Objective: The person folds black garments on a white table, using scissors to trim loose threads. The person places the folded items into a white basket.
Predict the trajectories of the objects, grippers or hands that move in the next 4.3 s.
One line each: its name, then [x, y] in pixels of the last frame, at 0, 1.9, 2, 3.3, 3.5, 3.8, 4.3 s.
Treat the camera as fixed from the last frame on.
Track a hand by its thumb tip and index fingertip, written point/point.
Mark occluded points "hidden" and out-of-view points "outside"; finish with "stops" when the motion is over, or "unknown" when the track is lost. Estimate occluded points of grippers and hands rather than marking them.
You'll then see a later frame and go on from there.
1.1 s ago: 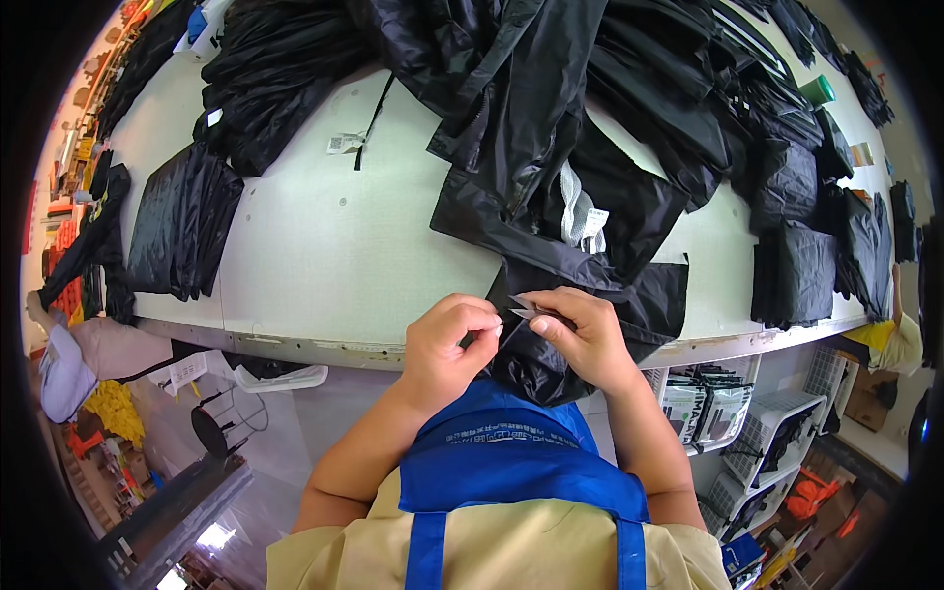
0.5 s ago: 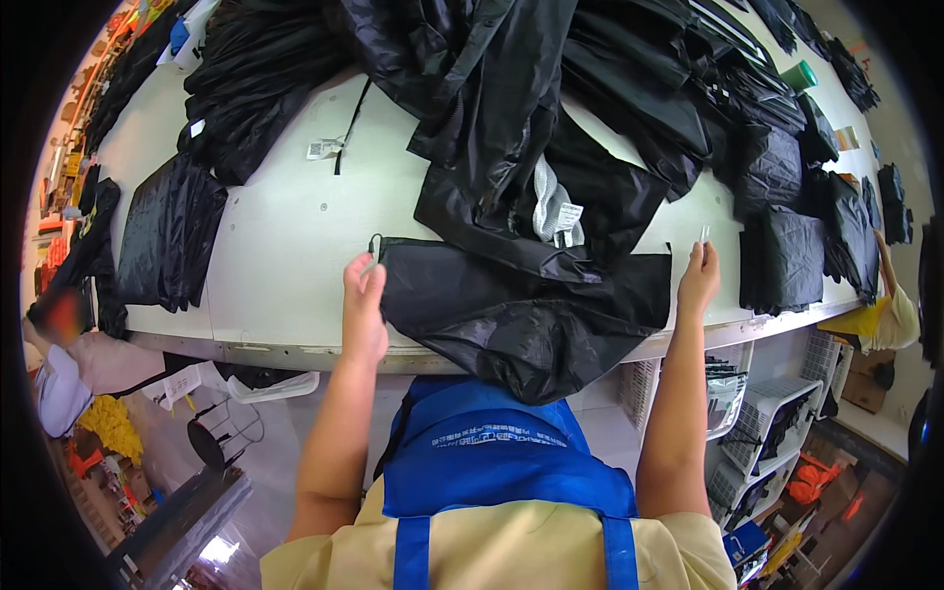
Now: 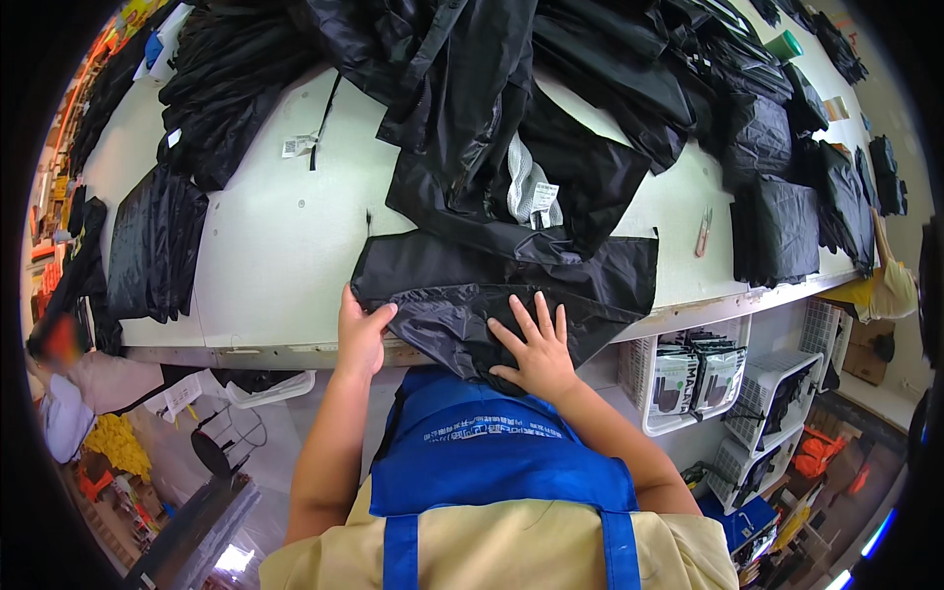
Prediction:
black jacket with white mesh lining: [487, 184] [468, 113] [470, 115] [467, 110] [467, 100] [463, 80] [457, 75]
left hand: [393, 305]/[375, 273] [507, 253]/[519, 239] [510, 255]/[522, 242] [516, 301]/[514, 284] [513, 285]/[510, 268] [513, 282]/[512, 262] [516, 234]/[508, 222]
right hand: [498, 371]/[494, 324] [565, 369]/[552, 346] [558, 373]/[543, 353] [534, 305]/[530, 284] [537, 276]/[544, 243] [537, 268]/[545, 240] [545, 248]/[553, 229]

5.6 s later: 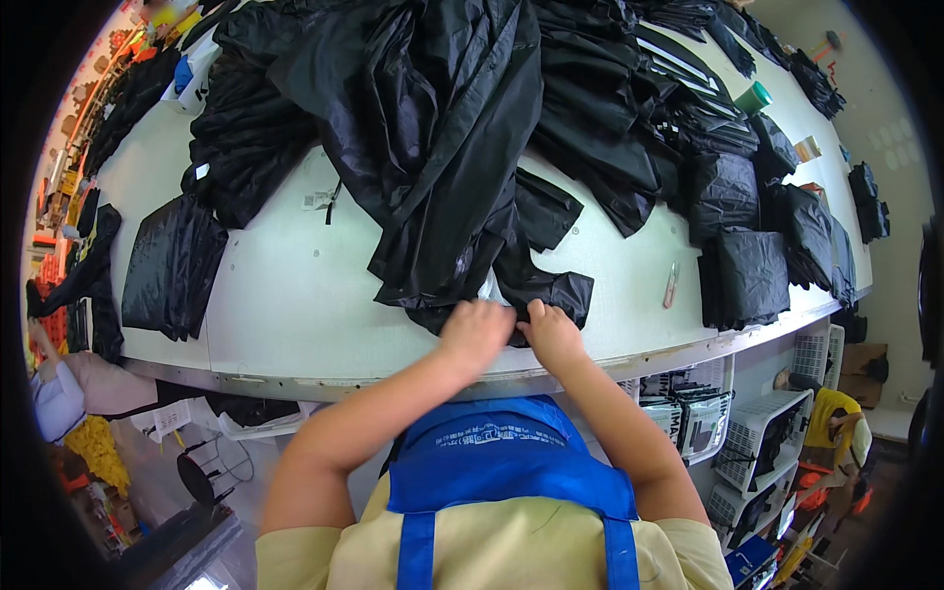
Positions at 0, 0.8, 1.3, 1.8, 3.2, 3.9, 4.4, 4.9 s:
black jacket with white mesh lining: [450, 170] [446, 202] [443, 202] [447, 195] [465, 208] [463, 190] [475, 193] [376, 252]
left hand: [500, 338]/[502, 323] [531, 353]/[530, 346] [532, 352]/[529, 350] [513, 330]/[508, 330] [433, 285]/[427, 301] [487, 395]/[486, 381] [484, 238]/[474, 212] [270, 303]/[280, 273]
right hand: [524, 326]/[532, 319] [552, 348]/[543, 343] [543, 354]/[547, 347] [551, 349]/[556, 342] [606, 294]/[607, 295] [605, 295]/[606, 279] [524, 223]/[535, 201] [517, 205]/[513, 188]

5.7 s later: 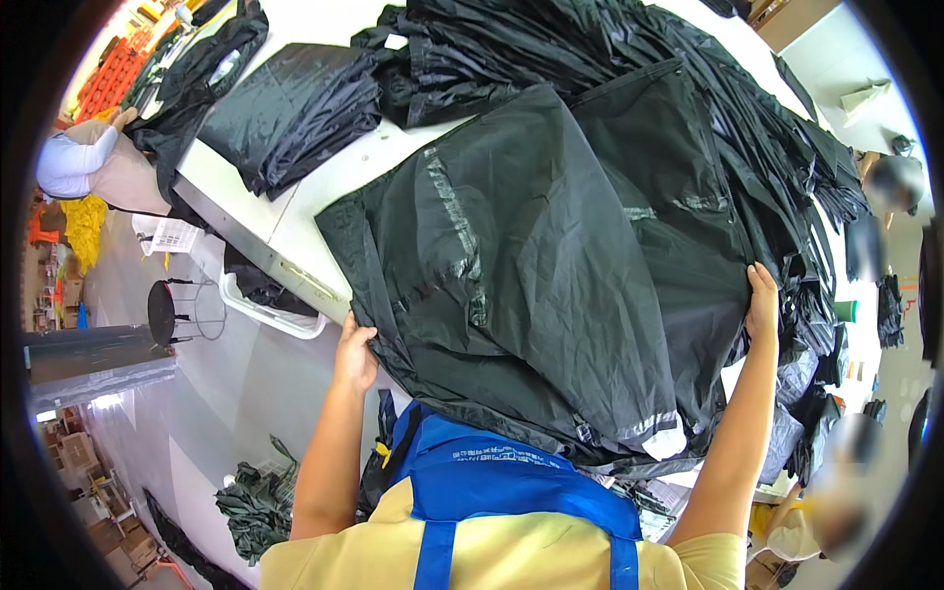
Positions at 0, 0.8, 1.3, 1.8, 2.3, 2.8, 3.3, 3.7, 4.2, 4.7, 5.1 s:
black jacket with white mesh lining: [538, 280] [628, 315] [644, 346] [639, 357] [631, 337] [579, 282] [520, 284] [444, 292] [429, 287] [388, 276] [384, 278]
left hand: [374, 325]/[368, 295] [588, 338]/[629, 315] [560, 259]/[571, 253] [576, 221]/[566, 208] [580, 256]/[589, 243] [565, 325]/[583, 297] [505, 218]/[491, 175] [406, 286]/[393, 258] [343, 312]/[323, 304] [325, 308]/[324, 308] [313, 301]/[280, 278]
right hand: [753, 270]/[751, 264] [784, 295]/[807, 283] [674, 467]/[689, 445] [697, 447]/[702, 433] [710, 435]/[720, 429] [712, 250]/[727, 240] [550, 424]/[517, 398] [440, 273]/[431, 247] [423, 255]/[425, 252] [381, 326]/[379, 315] [388, 359]/[365, 345]

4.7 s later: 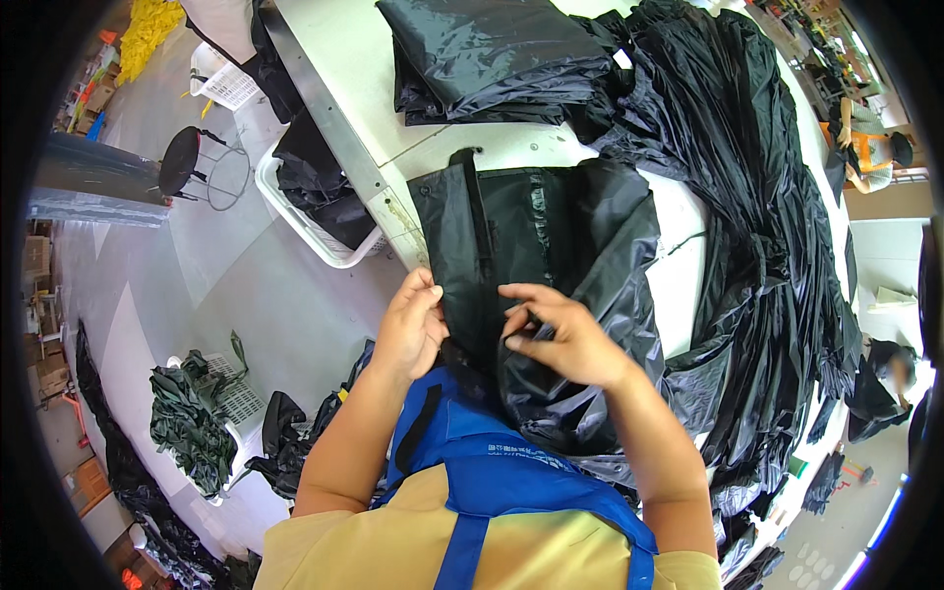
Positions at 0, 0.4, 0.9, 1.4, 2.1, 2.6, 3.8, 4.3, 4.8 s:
black jacket with white mesh lining: [538, 295] [539, 298] [542, 312] [573, 398] [593, 429] [694, 463] [701, 488] [719, 453] [654, 438]
left hand: [439, 286]/[439, 286] [458, 288]/[431, 244] [454, 268]/[451, 259] [543, 340]/[548, 345] [582, 374]/[588, 378] [583, 441]/[606, 437] [823, 395]/[790, 376] [913, 280]/[881, 265] outside
right hand: [515, 343]/[515, 331] [501, 375]/[489, 354] [515, 394]/[497, 374] [571, 359]/[581, 343] [617, 376]/[637, 357] [657, 406]/[689, 390] [735, 413]/[701, 418] [679, 455]/[674, 450] [647, 539]/[647, 538]

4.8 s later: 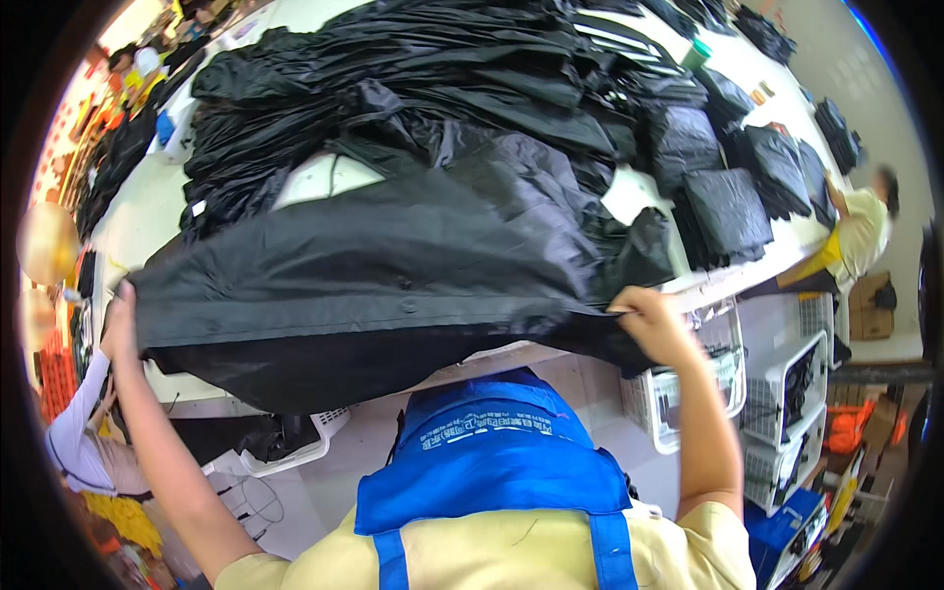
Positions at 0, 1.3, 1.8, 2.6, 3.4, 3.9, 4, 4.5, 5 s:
black jacket with white mesh lining: [420, 288] [466, 264] [486, 244] [487, 233] [484, 231] [482, 232] [481, 231] [481, 230] [492, 225]
small thread snips: [650, 238] [650, 238] [643, 229] [582, 284] [597, 290] [591, 314] [598, 308] [606, 297] [650, 227]
left hand: [121, 289]/[117, 285] [542, 272]/[545, 282] [546, 248]/[552, 257] [552, 245]/[556, 252] [545, 242]/[552, 247] [533, 237]/[544, 241] [534, 236]/[544, 240] [551, 238]/[558, 246] [557, 249]/[563, 250]
right hand: [617, 310]/[620, 307] [601, 298]/[595, 286] [640, 246]/[636, 237] [581, 301]/[588, 278] [591, 306]/[594, 284] [588, 327]/[585, 309] [593, 325]/[591, 305] [625, 299]/[625, 274] [598, 255]/[595, 238]

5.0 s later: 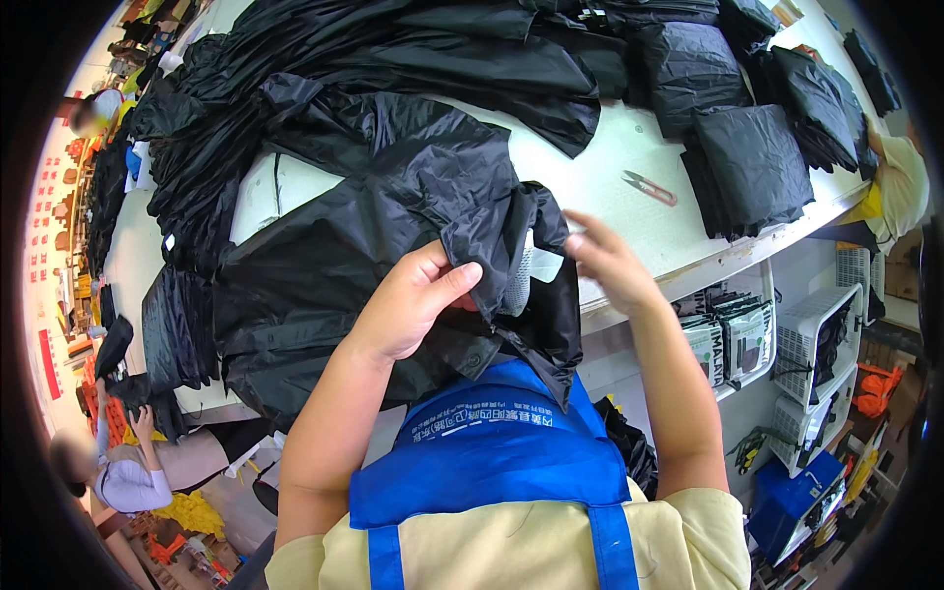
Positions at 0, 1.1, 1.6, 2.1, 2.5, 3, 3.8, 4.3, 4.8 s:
black jacket with white mesh lining: [386, 251] [423, 253] [414, 262] [416, 271] [406, 270] [395, 288] [364, 295] [370, 294] [375, 286]
left hand: [479, 266]/[495, 260] [464, 286]/[462, 255] [424, 289]/[422, 281] [437, 287]/[429, 283] [415, 297]/[408, 287] [287, 398]/[284, 386] [265, 359]/[262, 352] [271, 356]/[268, 351] [263, 348]/[251, 320]
right hand: [570, 237]/[572, 207] [571, 287]/[576, 259] [570, 254]/[577, 229] [572, 256]/[584, 231] [598, 218]/[617, 195] [664, 168]/[675, 168] [377, 290]/[374, 281] [385, 293]/[387, 283] [374, 285]/[373, 271]

